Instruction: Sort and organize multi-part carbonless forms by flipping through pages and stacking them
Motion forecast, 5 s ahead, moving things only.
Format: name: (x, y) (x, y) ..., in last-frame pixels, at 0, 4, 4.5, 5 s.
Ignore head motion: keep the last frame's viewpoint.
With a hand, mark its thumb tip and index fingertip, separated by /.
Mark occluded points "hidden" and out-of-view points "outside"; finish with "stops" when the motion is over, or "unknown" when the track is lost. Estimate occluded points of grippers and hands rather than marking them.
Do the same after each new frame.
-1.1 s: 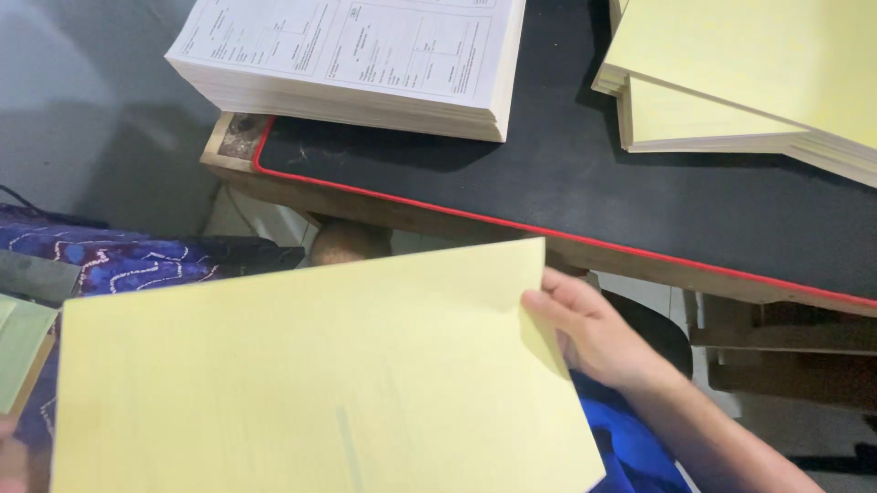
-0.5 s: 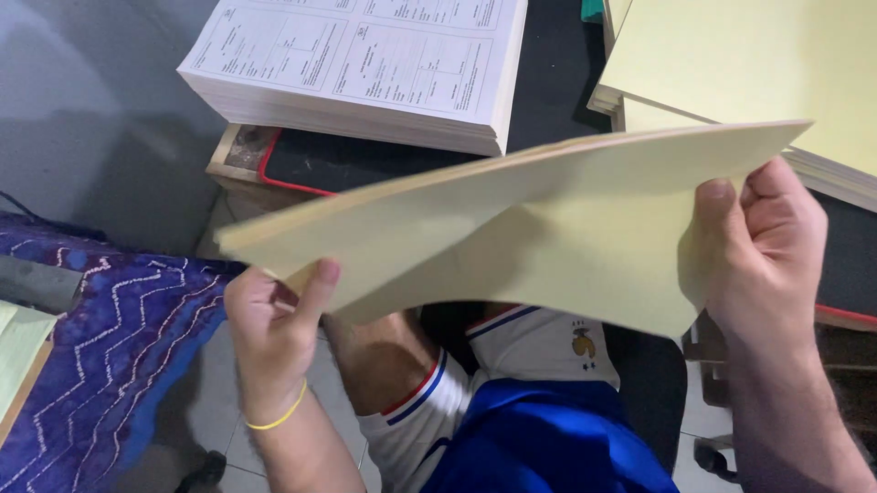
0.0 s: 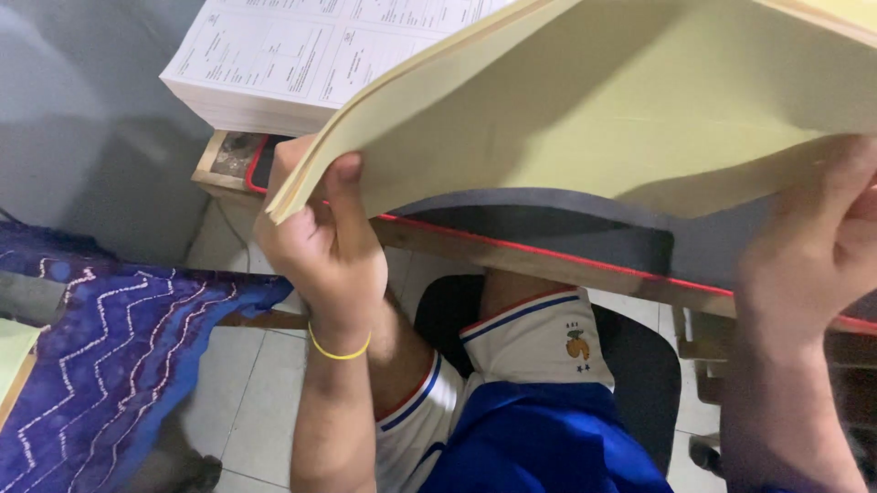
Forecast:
sheaf of yellow-backed forms: (589, 110) (766, 100) (754, 88) (749, 86)
left hand: (340, 158)/(348, 151) (648, 31)/(621, 24) (686, 55)/(671, 57) (670, 141)/(664, 98)

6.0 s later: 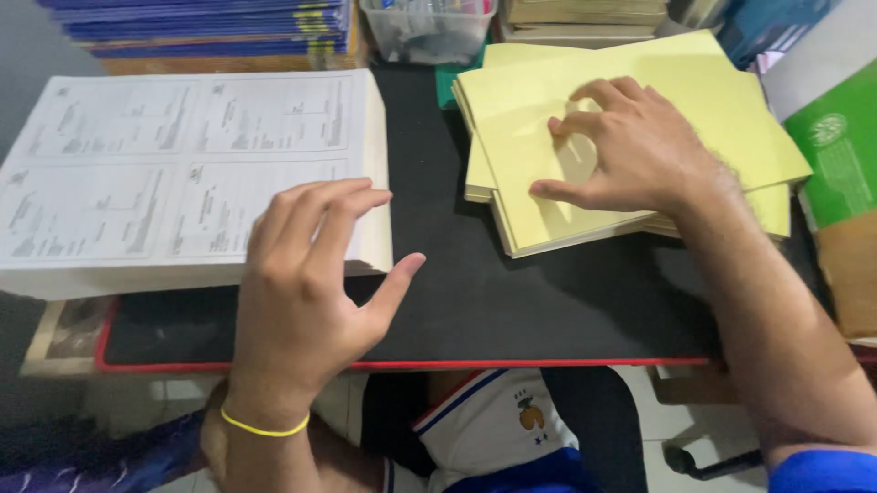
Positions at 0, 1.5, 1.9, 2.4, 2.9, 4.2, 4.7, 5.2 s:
batch of printed white, pink and yellow form sheets: (185, 160) (170, 160) (200, 157) (207, 163) (202, 164) stops
left hand: (415, 247)/(387, 200) (316, 233)/(238, 177) (279, 202)/(249, 172) (210, 192)/(200, 223) (234, 189)/(212, 184) (219, 199)/(225, 203) (237, 204)/(221, 219) (226, 199)/(205, 193)
right hand: (530, 191)/(557, 134) (313, 190)/(289, 171) (336, 213)/(307, 173) (338, 215)/(320, 172) (339, 214)/(327, 177) (333, 212)/(327, 180) stops

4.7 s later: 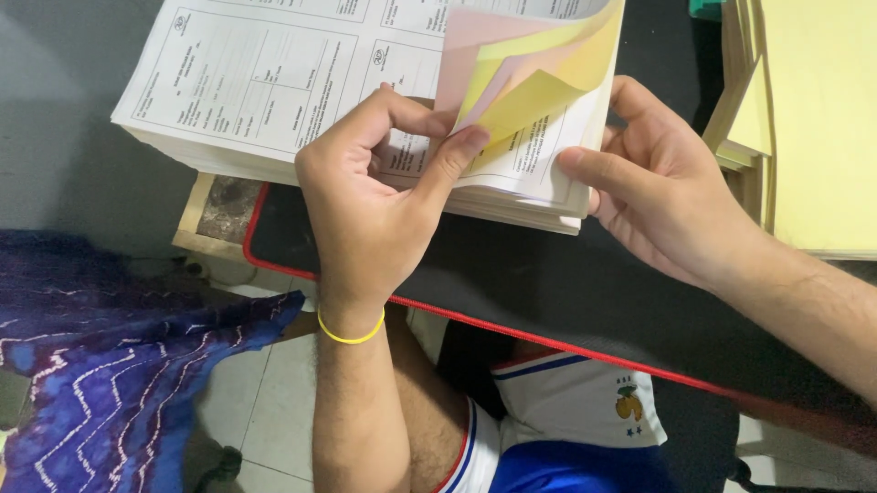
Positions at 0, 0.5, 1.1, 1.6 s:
left hand: (480, 125)/(449, 142) (470, 116)/(442, 100) (463, 144)/(475, 60) (524, 170)/(499, 103)

